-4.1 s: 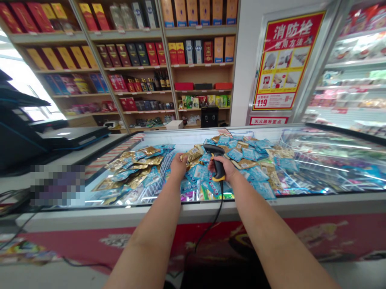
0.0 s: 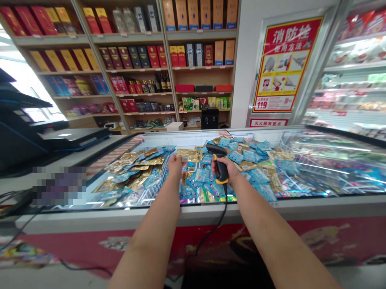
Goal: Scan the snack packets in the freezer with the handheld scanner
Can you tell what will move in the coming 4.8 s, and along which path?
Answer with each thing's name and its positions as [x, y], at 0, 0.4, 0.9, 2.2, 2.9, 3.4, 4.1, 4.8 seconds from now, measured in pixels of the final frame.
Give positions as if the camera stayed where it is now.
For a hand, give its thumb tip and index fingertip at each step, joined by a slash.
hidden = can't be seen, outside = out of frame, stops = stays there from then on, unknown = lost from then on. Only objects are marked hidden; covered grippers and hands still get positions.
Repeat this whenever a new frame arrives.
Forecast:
gold snack packet: [189, 155] [189, 152] hidden [182, 149] [153, 154] [147, 156] [143, 155] [122, 165]

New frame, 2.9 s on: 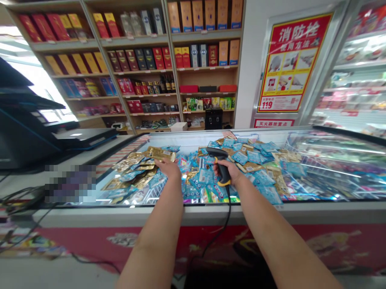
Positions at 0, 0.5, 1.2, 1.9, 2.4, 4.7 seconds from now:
gold snack packet: [158, 154] [152, 156] [148, 155] [129, 165] hidden hidden
left hand: [165, 158]/[157, 156] [164, 158]/[165, 158] [161, 160]/[161, 157] [165, 158]/[151, 157] [150, 178]/[132, 175] [192, 156]/[189, 154]

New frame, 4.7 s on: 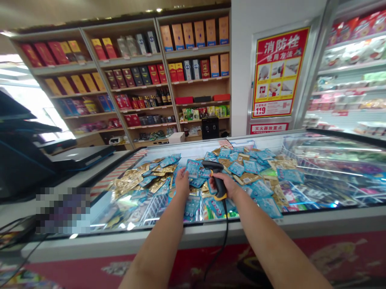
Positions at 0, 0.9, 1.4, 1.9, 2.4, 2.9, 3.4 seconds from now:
blue snack packet: [193, 168] [196, 169] [187, 170] [191, 171] [198, 173] [199, 175] [200, 175]
left hand: [189, 170]/[186, 168] [200, 175]/[201, 171] [189, 176]/[180, 167] [190, 175]/[188, 171] [199, 177]/[200, 169] [206, 182]/[203, 171] [200, 180]/[202, 170]

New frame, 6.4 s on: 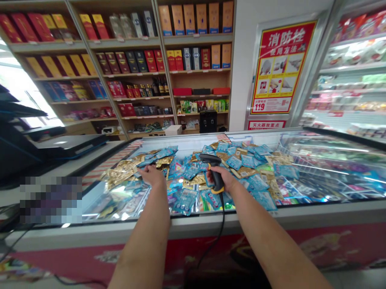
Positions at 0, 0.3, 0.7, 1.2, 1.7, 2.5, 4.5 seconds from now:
blue snack packet: [191, 172] [191, 172] [191, 172] [187, 165] [189, 162] [190, 162] [147, 164]

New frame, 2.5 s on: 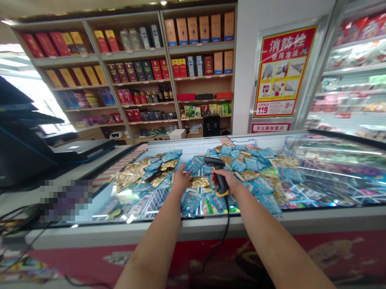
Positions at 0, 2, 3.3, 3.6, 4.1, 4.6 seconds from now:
blue snack packet: [194, 165] [154, 166] stops
gold snack packet: [201, 182] hidden [192, 169] [192, 168] [193, 166] [189, 167]

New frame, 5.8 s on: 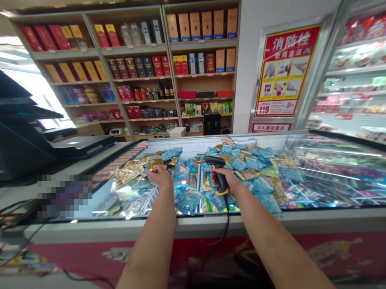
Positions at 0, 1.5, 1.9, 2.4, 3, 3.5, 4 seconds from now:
blue snack packet: [191, 201] [195, 186] [190, 174] [189, 163] [191, 161] [193, 169] [193, 161]

